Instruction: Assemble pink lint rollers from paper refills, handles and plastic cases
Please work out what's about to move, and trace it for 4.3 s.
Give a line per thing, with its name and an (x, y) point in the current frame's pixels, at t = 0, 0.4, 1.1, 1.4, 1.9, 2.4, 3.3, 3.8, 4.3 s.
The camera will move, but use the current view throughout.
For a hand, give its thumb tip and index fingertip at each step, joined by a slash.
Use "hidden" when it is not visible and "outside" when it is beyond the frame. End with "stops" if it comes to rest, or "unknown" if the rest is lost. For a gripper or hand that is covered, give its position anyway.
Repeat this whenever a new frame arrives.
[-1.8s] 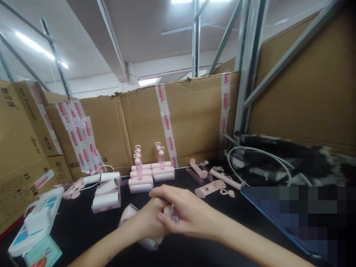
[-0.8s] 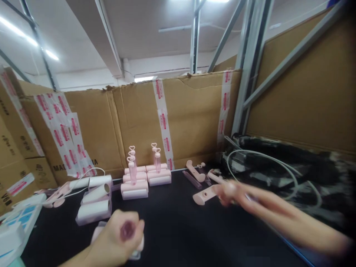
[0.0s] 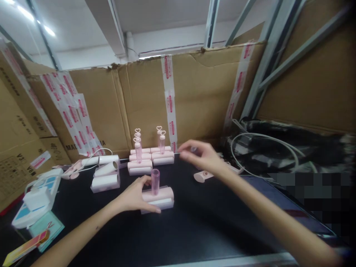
clear-handled screwdriver: (194, 150) (184, 169) hidden hidden hidden (192, 189) (201, 180) (216, 166) (216, 162)
translucent plastic case: (157, 205) (152, 194) (144, 189) stops
white paper refill roll: (159, 202) (157, 182) (149, 233) (151, 219) (154, 202) (156, 202) (172, 163) (194, 156) (192, 161)
pink roller frame: (157, 194) (155, 174) (159, 224) (161, 216) (165, 205) (164, 200) (182, 157) (202, 158) (200, 166)
translucent pink handle tube: (155, 182) (168, 172) (182, 235) (196, 196) (210, 153) (232, 186) stops
left hand: (157, 210)/(153, 182) (153, 196)/(141, 172) (169, 246)/(159, 218) unknown
right hand: (177, 153)/(178, 152) (166, 162)/(166, 166) (191, 243)/(183, 220) unknown

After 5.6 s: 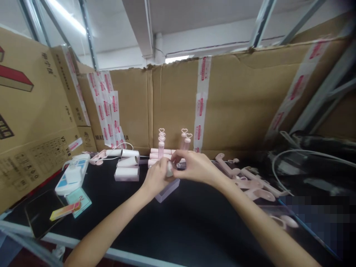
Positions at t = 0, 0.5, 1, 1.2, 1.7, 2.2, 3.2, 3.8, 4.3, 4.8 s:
clear-handled screwdriver: hidden hidden hidden hidden (244, 144) (244, 154) (221, 178) (250, 188) (249, 182) (248, 178)
translucent plastic case: (167, 191) (167, 191) (167, 191) (167, 191) (171, 191) (143, 196) (132, 182) stops
white paper refill roll: (168, 170) (155, 164) (171, 169) (167, 162) (177, 177) (144, 192) (133, 179) stops
translucent plastic case: (186, 165) (186, 165) (186, 165) (186, 165) (186, 165) (186, 165) (161, 210) (146, 208) (157, 211) (170, 214)
white paper refill roll: (186, 164) (186, 164) (186, 164) (186, 164) (186, 164) (186, 164) (163, 211) (143, 206) (154, 210) (167, 216)
pink roller frame: (186, 158) (186, 158) (186, 158) (186, 158) (186, 158) (186, 158) (167, 210) (153, 212) (162, 213) (172, 215)
translucent pink handle tube: (187, 149) (187, 149) (187, 149) (187, 149) (187, 149) (187, 149) (187, 184) (187, 201) (180, 190) (174, 180)
pink heart-loop cap: (188, 139) (188, 139) (188, 139) (188, 139) (188, 139) (188, 139) (203, 174) (218, 197) (226, 183) (231, 175)
left hand: (173, 175)/(170, 164) (164, 157)/(156, 153) (180, 164)/(171, 156) (174, 153)/(163, 149) (181, 180)/(175, 168) (135, 197)/(144, 185) (199, 196)/(202, 169) (196, 205)/(192, 199) unknown
right hand: (174, 168)/(173, 162) (177, 159)/(177, 157) (169, 146)/(167, 136) (167, 182)/(163, 163) (240, 137)/(228, 137) (240, 156)/(239, 156) (210, 187)/(197, 161) (224, 177)/(218, 193) unknown

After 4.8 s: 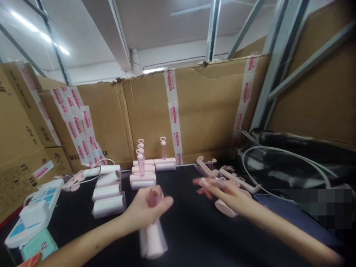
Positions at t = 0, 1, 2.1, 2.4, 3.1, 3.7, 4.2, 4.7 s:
clear-handled screwdriver: (220, 185) (190, 191) hidden hidden (202, 245) (198, 249) (206, 249) (236, 183)
translucent plastic case: (151, 243) (174, 213) (170, 204) stops
white paper refill roll: (152, 242) (175, 208) (145, 233) (130, 247) (149, 237) (150, 235) (157, 212) (192, 166)
pink roller frame: (157, 239) (172, 197) (154, 227) (144, 242) (160, 232) (158, 226) (165, 206) (208, 163)
translucent pink handle tube: (154, 197) (180, 190) hidden hidden hidden hidden hidden hidden
left hand: (170, 198)/(158, 206) (170, 213)/(158, 185) unknown
right hand: (206, 186)/(204, 196) (176, 179)/(180, 183) unknown

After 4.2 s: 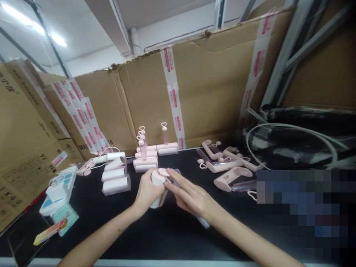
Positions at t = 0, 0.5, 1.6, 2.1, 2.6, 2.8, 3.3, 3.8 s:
clear-handled screwdriver: (195, 213) (231, 159) (204, 182) (209, 176) (199, 182) (177, 172) (164, 145) (178, 160)
white paper refill roll: (157, 188) (191, 149) (148, 195) (152, 168) (142, 168) (142, 166) (159, 162) (157, 162)
pink roller frame: (165, 184) (208, 144) hidden hidden hidden hidden hidden hidden
left hand: (164, 182)/(163, 175) (204, 141)/(194, 137) (167, 184)/(158, 165) (168, 160)/(164, 155) (161, 154)/(156, 150) (160, 154)/(155, 150) (174, 147)/(168, 142) (167, 151)/(159, 141)
right hand: (178, 191)/(164, 182) (219, 148)/(211, 143) (186, 172)/(180, 177) (199, 177)/(197, 174) (199, 184)/(192, 180) (175, 165)/(174, 163) (157, 145)/(159, 134) (176, 168)/(174, 162)

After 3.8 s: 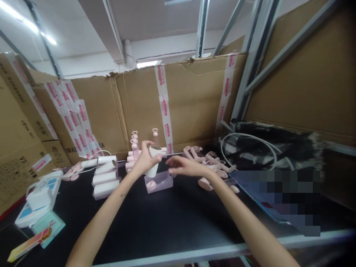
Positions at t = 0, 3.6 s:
clear-handled screwdriver: (170, 162) (161, 154)
white paper refill roll: (154, 162) (78, 182)
left hand: (161, 153)/(153, 144) (154, 203)/(161, 192)
right hand: (169, 169)/(166, 164) (154, 154)/(161, 159)

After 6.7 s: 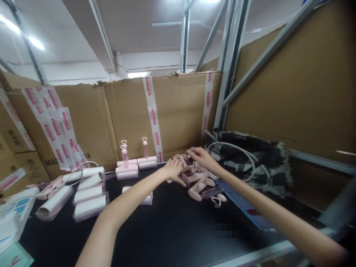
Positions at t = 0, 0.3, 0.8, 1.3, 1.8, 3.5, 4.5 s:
clear-handled screwdriver: hidden (178, 165) (145, 190) (147, 202) (163, 186) (172, 202) (160, 202)
translucent plastic case: (139, 200) (139, 200) (128, 201) (126, 208) (124, 217) (132, 195) (133, 185)
pink roller head with paper roll: (139, 195) (139, 195) (130, 196) (133, 204) (130, 214) (155, 184) (135, 227)
left hand: (186, 180)/(186, 162) (151, 186)/(141, 163) (126, 194)/(123, 184) (128, 210)/(129, 192) (132, 205)/(129, 194) (126, 196)/(119, 187) (138, 215)/(139, 208)
right hand: (189, 148)/(189, 152) (167, 167)/(169, 169) (136, 190)/(136, 188) (137, 207)/(135, 191) (161, 174)/(151, 177) (155, 169)/(159, 183) (153, 196)/(147, 207)

